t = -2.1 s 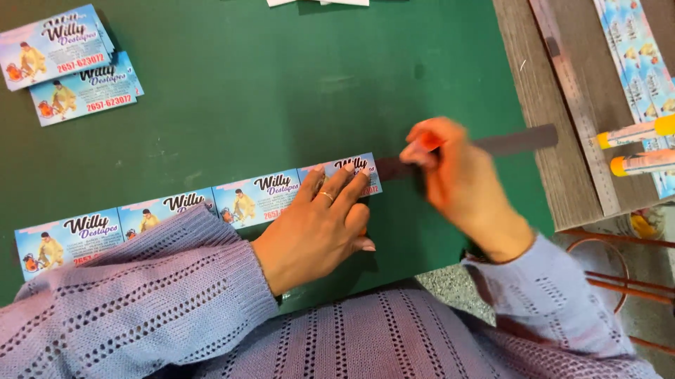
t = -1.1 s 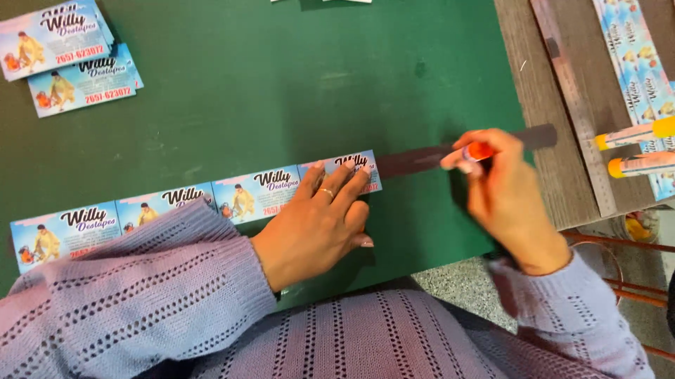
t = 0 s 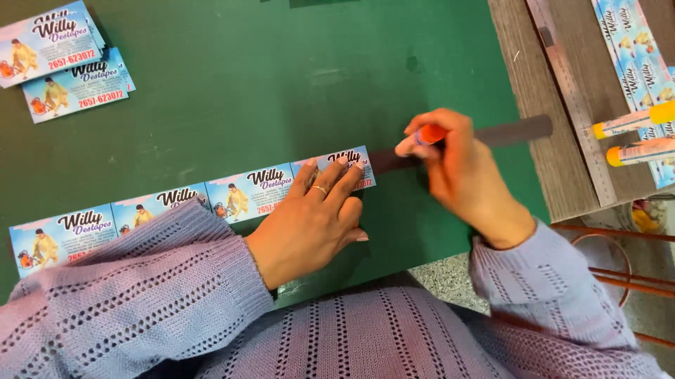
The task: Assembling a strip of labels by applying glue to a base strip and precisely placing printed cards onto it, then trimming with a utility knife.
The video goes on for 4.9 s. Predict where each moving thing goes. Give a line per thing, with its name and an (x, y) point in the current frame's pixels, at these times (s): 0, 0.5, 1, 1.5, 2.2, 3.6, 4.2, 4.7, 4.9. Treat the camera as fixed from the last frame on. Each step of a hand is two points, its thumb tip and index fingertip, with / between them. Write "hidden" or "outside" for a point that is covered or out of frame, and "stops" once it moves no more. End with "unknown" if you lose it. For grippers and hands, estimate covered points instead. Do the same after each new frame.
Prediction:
orange glue stick: (419, 140) (400, 161) (410, 162) (480, 145) (575, 100) (492, 135) (514, 127) (521, 138) (517, 146)
left hand: (369, 236)/(342, 212) (368, 236)/(343, 212) (368, 235)/(341, 213) (367, 235)/(340, 215) (363, 240)/(335, 217) (330, 250)/(300, 230) stops
right hand: (435, 141)/(435, 124) (413, 170)/(394, 154) (425, 173)/(404, 155) (488, 147)/(488, 130) (580, 102)/(604, 83) (496, 140)/(497, 121) (516, 127)/(520, 110) (527, 141)/(531, 124) (520, 146)/(528, 128)

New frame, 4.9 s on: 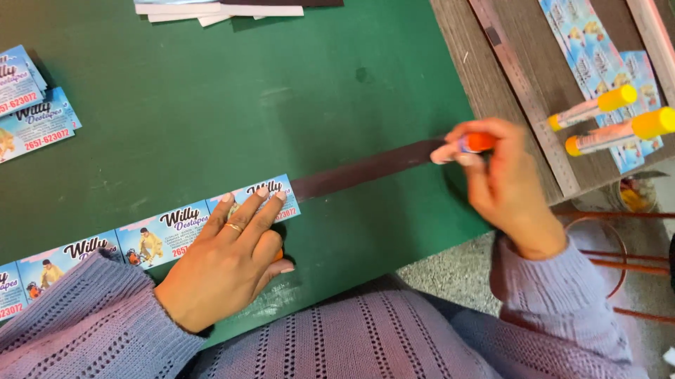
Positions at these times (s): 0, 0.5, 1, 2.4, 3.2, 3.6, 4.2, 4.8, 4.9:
orange glue stick: (463, 146) (473, 129) (570, 110) (404, 52) (384, 46) stops
orange glue stick cap: (278, 255) (277, 256) (273, 243) (417, 30) (394, 25) stops
blue printed Willy card: (13, 82) (13, 82) (13, 82) (6, 91) (202, 154) (302, 203) (327, 181) stops
left hand: (292, 265)/(261, 249) (292, 265)/(261, 249) (289, 254)/(264, 240) outside (144, 176)/(144, 180) (294, 231)/(289, 213) (278, 208)/(281, 199) stops
right hand: (467, 146)/(473, 127) (474, 132)/(477, 116) (577, 114)/(579, 103) (397, 60)/(408, 46) (365, 204)/(360, 132) (330, 237)/(322, 189) (339, 198)/(332, 198) stops

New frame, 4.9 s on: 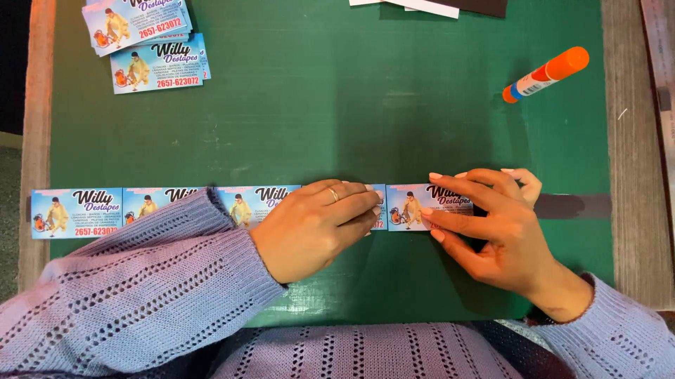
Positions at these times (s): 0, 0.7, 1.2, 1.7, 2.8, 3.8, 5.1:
blue printed Willy card: (429, 207) (428, 207) (428, 207) (430, 207) (443, 205) (428, 208) (437, 210)
blue printed Willy card: (135, 20) (135, 20) (135, 20) (135, 20) (135, 20) (135, 20) (281, 136)
left hand: (374, 221)/(373, 211) (374, 220)/(374, 207) (377, 220)/(392, 214) (369, 222)/(389, 217) (377, 234)/(384, 220) (379, 220)/(387, 213) (218, 166)/(229, 111)
right hand: (432, 226)/(426, 222) (433, 224)/(424, 215) (432, 224)/(421, 216) (433, 225)/(422, 217) (367, 302)/(392, 194) (428, 225)/(447, 190) (464, 355)/(485, 312)

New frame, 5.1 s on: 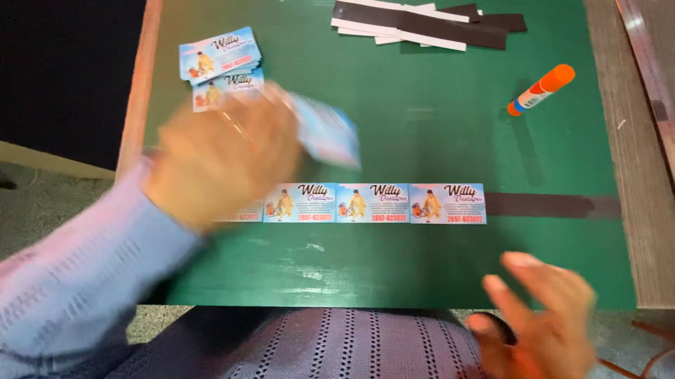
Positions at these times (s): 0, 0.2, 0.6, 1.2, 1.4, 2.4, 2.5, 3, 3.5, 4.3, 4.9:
blue printed Willy card: (316, 128) (455, 305) (564, 238) (522, 204) (520, 204) (521, 204) (521, 204) (520, 205) (526, 199) (521, 203) (521, 203)
left hand: (272, 145)/(281, 107) (433, 323)/(434, 291) (502, 273)/(503, 262) (471, 210)/(471, 208) (470, 211)/(470, 207) (472, 211)/(471, 205) (472, 212)/(472, 205) (474, 214)/(491, 205) (471, 219)/(485, 205) (412, 174)/(444, 145) (142, 135)/(143, 122)
right hand: (471, 319)/(488, 281) (448, 339)/(461, 303) (564, 265)/(561, 249) (525, 222)/(517, 215) (523, 222)/(516, 216) (526, 218)/(514, 215) (526, 219)/(513, 214) (524, 223)/(513, 214) (478, 285)/(488, 189) (662, 257)/outside (663, 288)/outside

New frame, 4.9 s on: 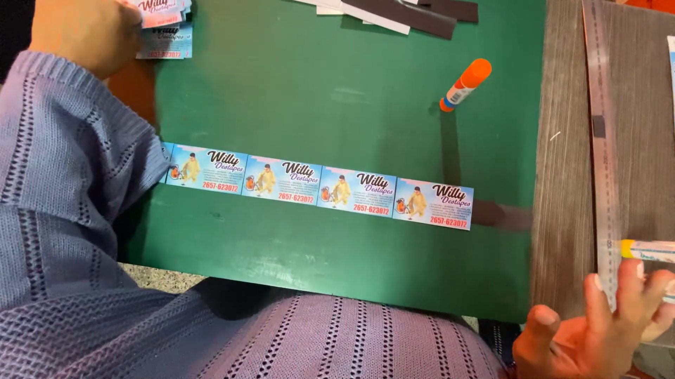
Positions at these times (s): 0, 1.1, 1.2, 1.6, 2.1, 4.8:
blue printed Willy card: (156, 8) (540, 187) (534, 189) (527, 187) (638, 265) hidden
left hand: (66, 81)/(69, 67) (439, 292)/(453, 260) (436, 294)/(451, 256) (436, 291)/(447, 254) (457, 296)/(497, 249) (384, 256)/(432, 231)
right hand: (547, 310)/(584, 283) (530, 197)/(519, 190) (537, 187)/(521, 181) (533, 177)/(520, 167) (579, 237)/(574, 243) unknown

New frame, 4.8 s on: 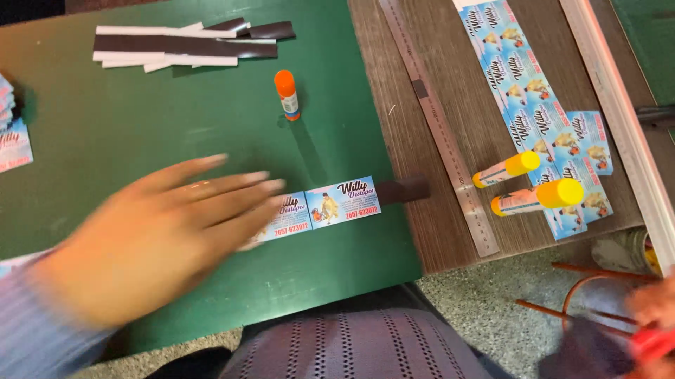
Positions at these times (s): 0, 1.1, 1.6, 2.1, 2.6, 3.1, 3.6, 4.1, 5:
red and black utility knife: hidden (396, 233) (393, 236) (392, 238) (395, 241) (398, 248) (400, 256) (412, 264) (462, 199)
long dark base strip: (403, 191) (403, 191) (403, 191) (403, 191) (403, 191) (403, 191) (403, 191) (403, 191) (417, 192)
left hand: (246, 247)/(279, 210) (357, 214)/(370, 204) (362, 212)/(358, 204) (361, 213)/(361, 204) (361, 214)/(363, 205) (363, 212)/(363, 202) (366, 210)/(360, 201) (359, 211)/(367, 204) (408, 246)/(394, 192)

